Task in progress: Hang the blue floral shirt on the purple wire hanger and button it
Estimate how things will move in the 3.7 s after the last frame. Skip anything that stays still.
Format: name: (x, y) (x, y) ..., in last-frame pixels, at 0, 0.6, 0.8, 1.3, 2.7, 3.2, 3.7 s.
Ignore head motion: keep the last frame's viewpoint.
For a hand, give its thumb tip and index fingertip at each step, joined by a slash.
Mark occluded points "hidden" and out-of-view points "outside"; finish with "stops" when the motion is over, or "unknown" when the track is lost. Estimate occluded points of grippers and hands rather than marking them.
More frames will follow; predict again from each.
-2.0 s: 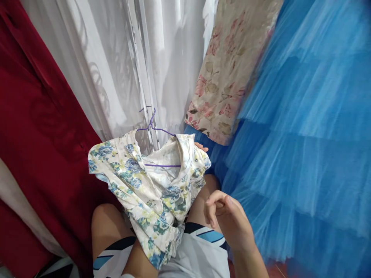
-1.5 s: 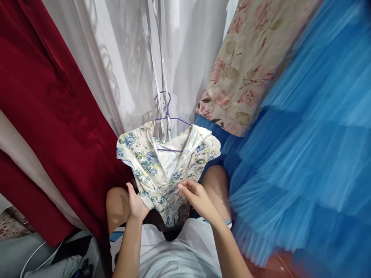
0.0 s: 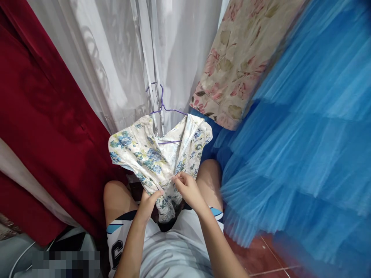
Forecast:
blue floral shirt: (161, 166) (169, 157) (168, 158) (162, 159) (185, 162) (173, 189) (164, 187)
left hand: (162, 189)/(156, 176) (166, 186)/(165, 185) (165, 184)/(165, 187) (173, 194)/(177, 193) (155, 159)/(159, 161) (171, 163)/(174, 156) (132, 181)/(128, 183)
right hand: (174, 178)/(176, 184) (162, 176)/(165, 182) (162, 178)/(166, 185) (165, 119)/(168, 126) (208, 153)/(207, 159) (172, 162)/(164, 173) (182, 156)/(179, 152)

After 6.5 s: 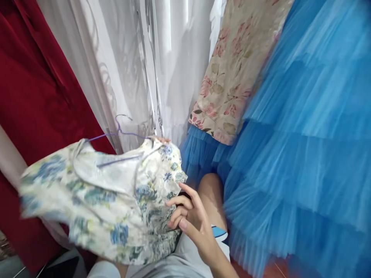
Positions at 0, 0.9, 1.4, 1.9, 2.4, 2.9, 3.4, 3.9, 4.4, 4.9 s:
blue floral shirt: hidden (148, 185) (152, 184) (154, 180) (157, 174) (160, 177) (156, 181) (155, 178) (163, 182) (160, 211)
right hand: (184, 221)/(182, 187) (166, 192)/(167, 189) (159, 191)/(161, 194) (163, 192)/(166, 199) (164, 191)/(167, 192) (167, 196)/(173, 201) (157, 148)/(156, 154) (154, 150)/(158, 157) (167, 166)/(170, 173) (164, 199)/(163, 200)

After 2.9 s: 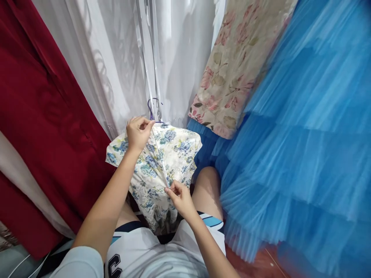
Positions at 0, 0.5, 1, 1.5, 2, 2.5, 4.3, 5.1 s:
blue floral shirt: (159, 171) (156, 175) (155, 172) (162, 176) (160, 205) (182, 176) (160, 173) (115, 215)
purple wire hanger: (154, 120) (154, 120) (154, 120) (154, 120) (154, 120) (154, 120) (154, 120) (163, 121)
left hand: (156, 124)/(152, 129) (153, 141)/(156, 132) (137, 129)/(138, 122) (123, 163)/(124, 161) (167, 169)/(168, 163) (170, 181)/(169, 179) (124, 133)/(122, 135) unknown
right hand: (166, 190)/(173, 194) (157, 141)/(155, 148) (153, 144)/(157, 151) (166, 160)/(169, 167) (164, 192)/(162, 193) (195, 131)/(196, 135) (207, 132)/(199, 139) (159, 186)/(155, 170)

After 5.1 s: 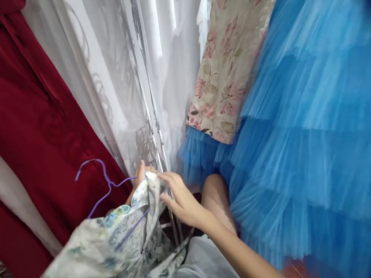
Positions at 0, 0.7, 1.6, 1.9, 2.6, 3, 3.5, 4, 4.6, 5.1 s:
blue floral shirt: (119, 239) (166, 181) (164, 185) (167, 189) (174, 178) (163, 177) (167, 189) (166, 171) (189, 176) (185, 224)
purple wire hanger: (160, 139) (167, 132) (160, 144) stops
right hand: (164, 202)/(158, 184) (209, 138)/(210, 143) (174, 204)/(176, 212) (179, 196)/(184, 207) (179, 201)/(181, 210) (168, 146)/(169, 151) (165, 149)/(167, 154) (167, 170)/(170, 174) (203, 178)/(204, 180) (183, 211)/(179, 208)

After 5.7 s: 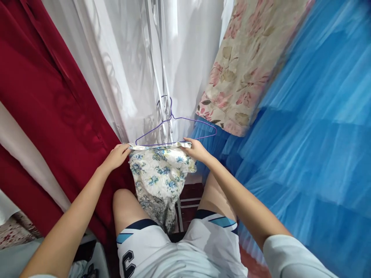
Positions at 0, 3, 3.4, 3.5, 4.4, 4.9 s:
blue floral shirt: (159, 176) hidden (156, 176) (159, 174) (171, 160) (164, 166)
right hand: (183, 148)/(182, 142) (175, 233)/(167, 239) (170, 185)/(173, 184) (168, 181)/(171, 184) (165, 171)/(170, 177) (164, 133)/(170, 143)

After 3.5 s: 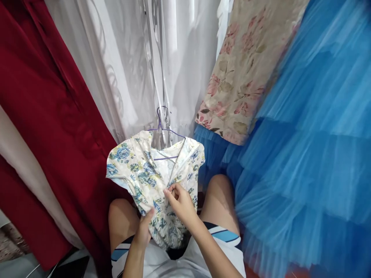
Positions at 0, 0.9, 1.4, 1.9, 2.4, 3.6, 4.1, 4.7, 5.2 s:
blue floral shirt: (158, 184) (171, 169) (164, 176) (166, 183) (167, 179) (186, 215) (211, 203) (185, 179) (176, 179)
left hand: (151, 205)/(157, 194) (170, 194)/(169, 190) (182, 202)/(185, 204) (159, 156)/(160, 151) (141, 134)/(143, 136) (183, 179)/(181, 172) (206, 213)/(200, 195) (166, 177)/(164, 182) (129, 171)/(128, 175)
right hand: (167, 192)/(170, 195) (164, 181)/(169, 188) (164, 142)/(169, 152) (165, 144)/(168, 149) (162, 156)/(165, 159) (184, 192)/(182, 194) (210, 172)/(210, 177) (188, 130)/(188, 132) (180, 136)/(182, 138)

